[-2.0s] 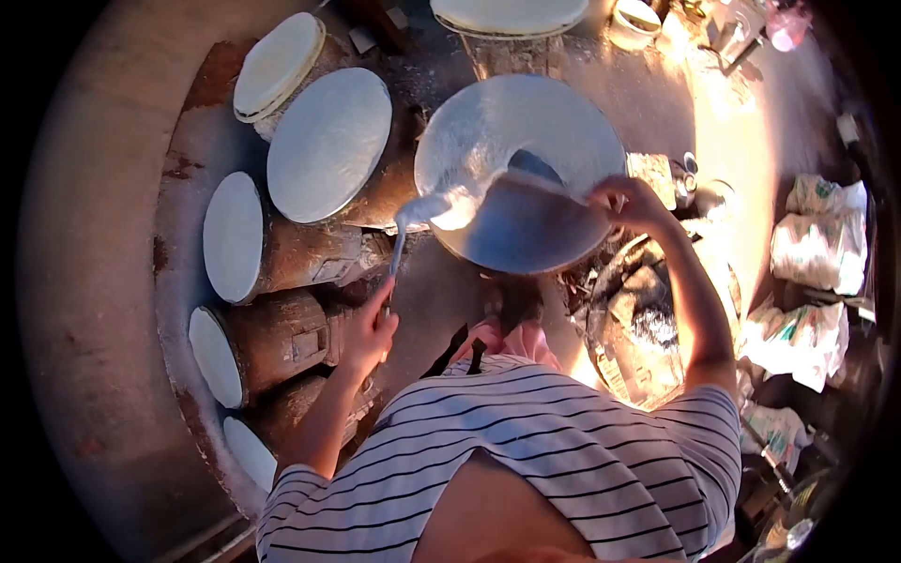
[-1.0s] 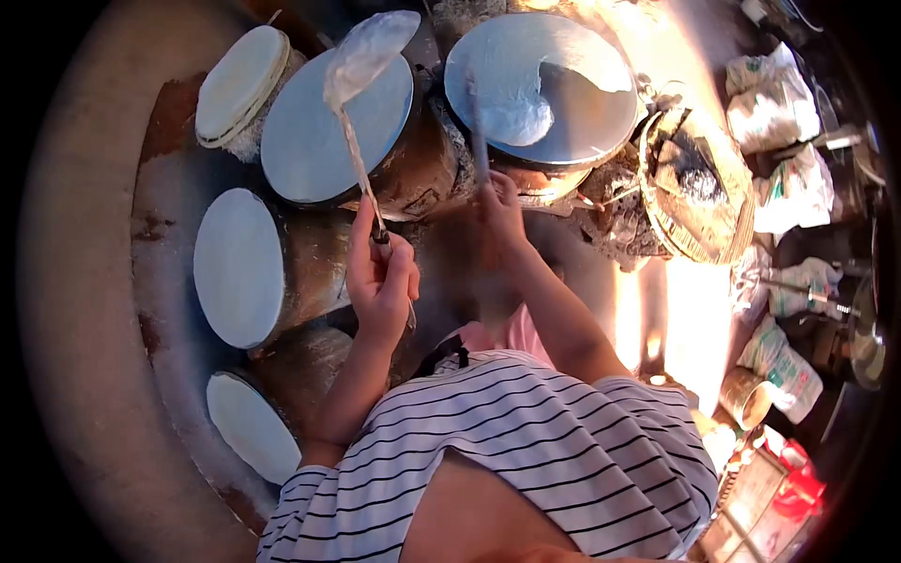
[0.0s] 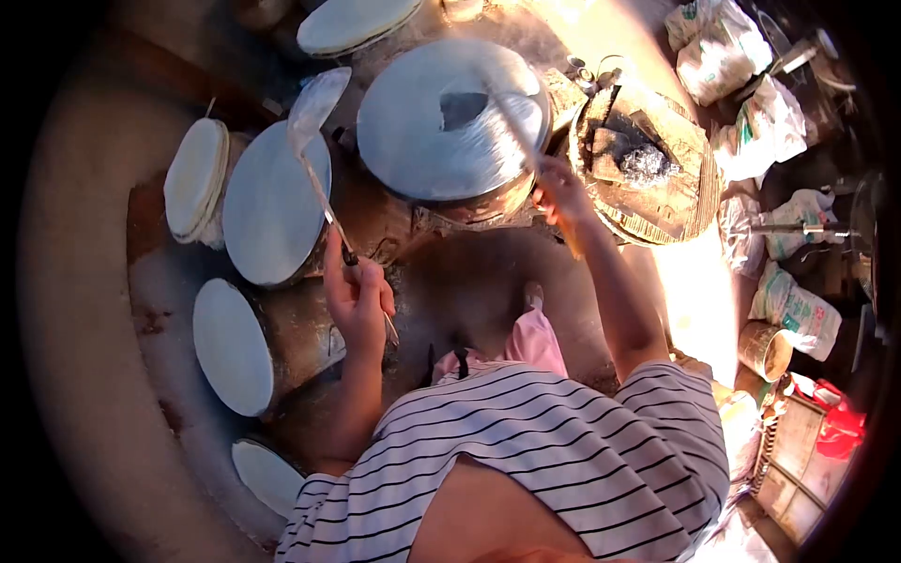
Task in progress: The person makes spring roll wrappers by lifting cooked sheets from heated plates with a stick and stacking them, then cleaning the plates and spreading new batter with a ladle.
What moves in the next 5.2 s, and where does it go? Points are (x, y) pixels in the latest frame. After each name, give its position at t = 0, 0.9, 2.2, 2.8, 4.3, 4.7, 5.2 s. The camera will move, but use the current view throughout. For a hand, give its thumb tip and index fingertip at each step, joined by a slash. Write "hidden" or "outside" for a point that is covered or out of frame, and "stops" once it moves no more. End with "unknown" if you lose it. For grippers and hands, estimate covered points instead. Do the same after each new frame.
metal ladle: (327, 204) (437, 93) (413, 148) (446, 161) (340, 501) outside (561, 546)
long flat wooden stick: (531, 152) (540, 88) (511, 126) (495, 138) (315, 222) (372, 458) (330, 526)
left hand: (369, 265)/(333, 230) (477, 149)/(439, 115) (419, 156)/(408, 142) (433, 171)/(430, 190) (367, 518)/(386, 525) outside (556, 557)/(549, 550)
right hand: (541, 177)/(538, 168) (556, 102)/(546, 93) (559, 145)/(545, 130) (542, 191)/(534, 174) (377, 245)/(360, 237) (392, 438)/(374, 440) (355, 505)/(347, 501)

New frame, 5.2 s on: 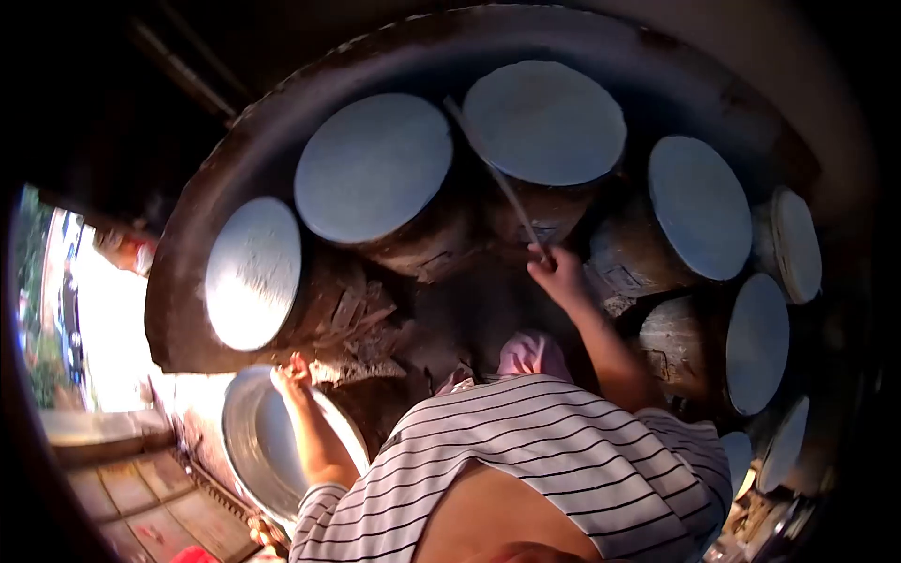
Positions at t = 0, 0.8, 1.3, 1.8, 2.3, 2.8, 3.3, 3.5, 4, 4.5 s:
long flat wooden stick: (503, 186) (593, 38) (572, 23) (814, 198) (858, 304) (825, 295) (779, 194) (785, 213) (787, 231) (788, 241)
round white spring roll wrapper: (543, 122) (543, 122) (530, 130) (699, 151) (815, 248) (793, 245) stops
left hand: (273, 366)/(284, 358) (296, 270)/(300, 273) (462, 49)/(449, 32) (742, 74)/(733, 71) (824, 215)/(827, 217) (770, 209)/(775, 209) (711, 149)/(716, 144) (713, 147)/(716, 143) (708, 144)/(707, 146) (730, 151)/(723, 148)
right hand: (530, 265)/(535, 249) (604, 82)/(615, 82) (616, 77)/(621, 65) (785, 209)/(796, 219) (841, 294)/(843, 294) (805, 297)/(806, 293) (771, 232)/(773, 240) (772, 245)/(778, 255) (772, 257)/(778, 267) (775, 264)/(777, 273)

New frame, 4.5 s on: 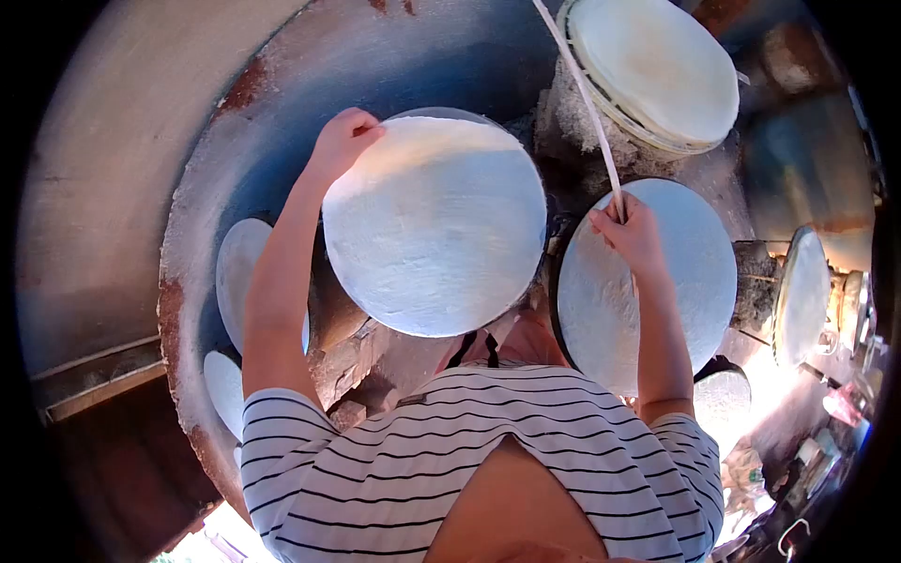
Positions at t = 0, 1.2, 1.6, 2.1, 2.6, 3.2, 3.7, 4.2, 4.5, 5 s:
long flat wooden stick: (601, 137) (616, 223) (654, 222) (695, 211) (788, 351) hidden (816, 359) (780, 438) (755, 462) (759, 481)
round white spring roll wrapper: (435, 225) (404, 245) (413, 222) (518, 245) (623, 356) (859, 361) (802, 299) stops
left hand: (381, 132)/(375, 134) (369, 163)/(342, 166) (433, 85)/(397, 59) (592, 151)/(536, 113) (615, 505)/(610, 503) (862, 367)/(868, 367) (787, 313)/(804, 315) (728, 403)/(750, 386) (682, 494)/(683, 495) (680, 515)/(685, 513)
right hand: (592, 212)/(607, 218) (593, 288)/(605, 295) (626, 288)/(635, 293) (662, 293)/(668, 297) (739, 366)/(750, 360) (845, 422)/(850, 417) (795, 359)/(797, 353) (764, 434)/(769, 420) (692, 508)/(712, 503) (645, 508)/(655, 502)

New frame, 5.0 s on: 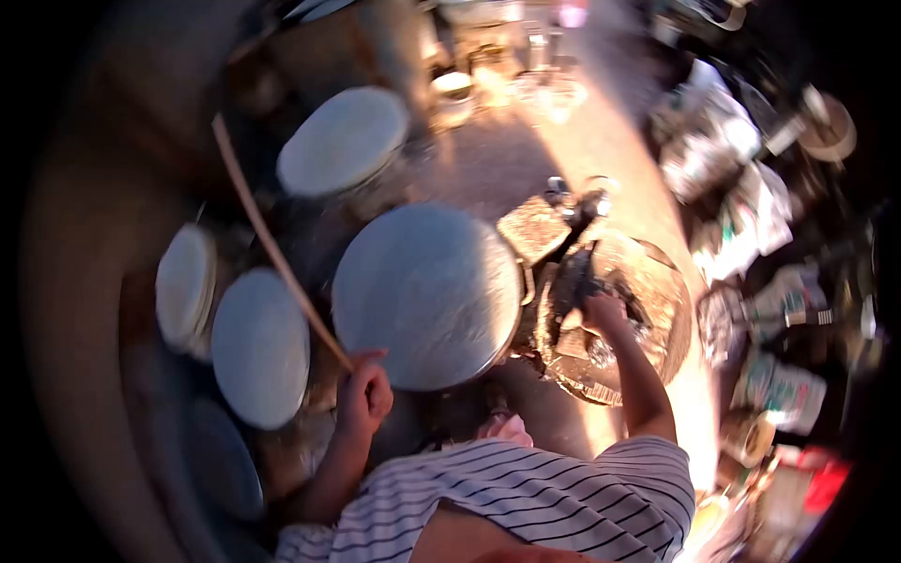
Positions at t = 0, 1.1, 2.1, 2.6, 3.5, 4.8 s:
long flat wooden stick: (282, 265) (201, 560) outside outside outside outside
dark wiping pad: (572, 281) (244, 432) (197, 479) (219, 507) (268, 514) outside
left hand: (371, 366)/(382, 353) (237, 554)/(232, 549) outside outside outside outside
right hand: (589, 325)/(585, 307) (237, 441)/(237, 430) (203, 488)/(205, 488) (230, 513)/(231, 517) (279, 526)/(269, 517) outside

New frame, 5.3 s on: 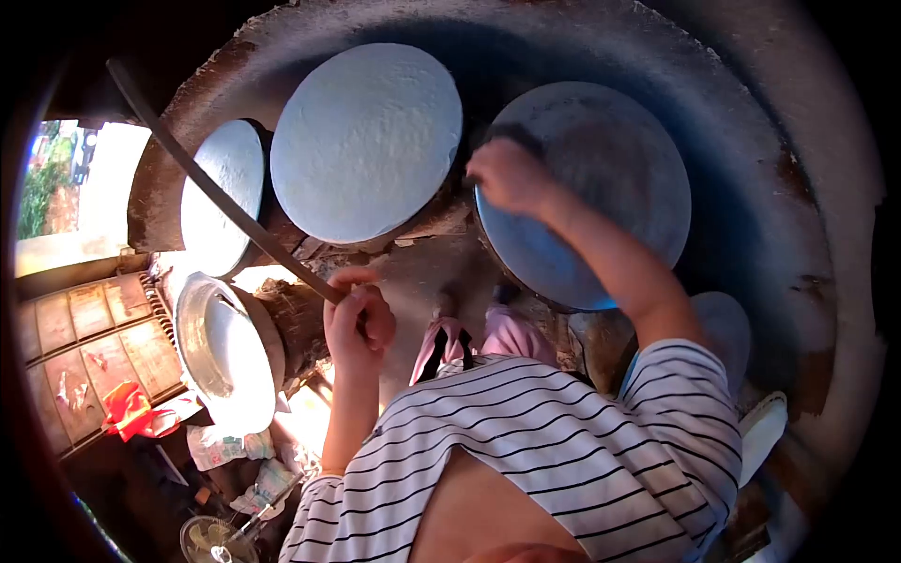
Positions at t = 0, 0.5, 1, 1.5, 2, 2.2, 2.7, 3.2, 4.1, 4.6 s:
long flat wooden stick: (232, 211) (246, 230) (618, 362) (626, 552) outside (552, 560) (612, 462) (621, 457) (521, 389) (252, 370)
dark wiping pad: (510, 145) (627, 352) (620, 440) (448, 525) hidden hidden hidden hidden hidden hidden
left hand: (356, 291)/(369, 275) (337, 317)/(357, 309) (555, 408)/(571, 406) (555, 536)/(556, 536) outside (492, 554)/(488, 549) (466, 479)/(475, 464) (467, 415)/(467, 417) (395, 426)/(394, 416) (235, 296)/(241, 295)
right hand: (485, 180)/(479, 175) (595, 370)/(595, 357) (588, 454)/(598, 442) (448, 537)/(451, 532) (400, 561)/(402, 557) (486, 560)/(497, 556) (552, 478)/(563, 471) (554, 460)/(555, 455) (514, 451)/(511, 443) (301, 409)/(286, 394)

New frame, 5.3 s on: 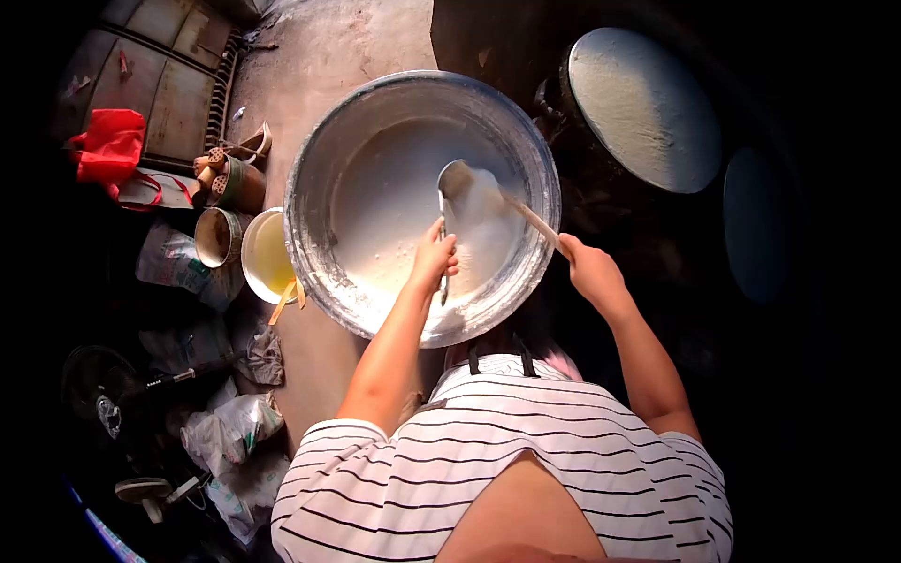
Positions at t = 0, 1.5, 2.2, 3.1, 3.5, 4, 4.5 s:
metal ladle: (443, 218) (471, 238) (776, 399) (718, 508) (732, 498) (748, 484) (759, 464)
long flat wooden stick: (535, 221) (567, 286) (756, 418) (685, 517) (709, 511) (701, 518) (720, 499)
left hand: (456, 238)/(443, 221) (452, 250)/(437, 291) (750, 411)/(767, 400) (711, 496)/(720, 504) (728, 484)/(733, 494) (744, 469)/(749, 479) (749, 463)/(757, 460)
right hand: (574, 255)/(564, 243) (588, 343)/(571, 309) (710, 457)/(723, 439) (674, 504)/(674, 511) (697, 499)/(701, 506) (694, 506)/(696, 509) (707, 493)/(712, 494)

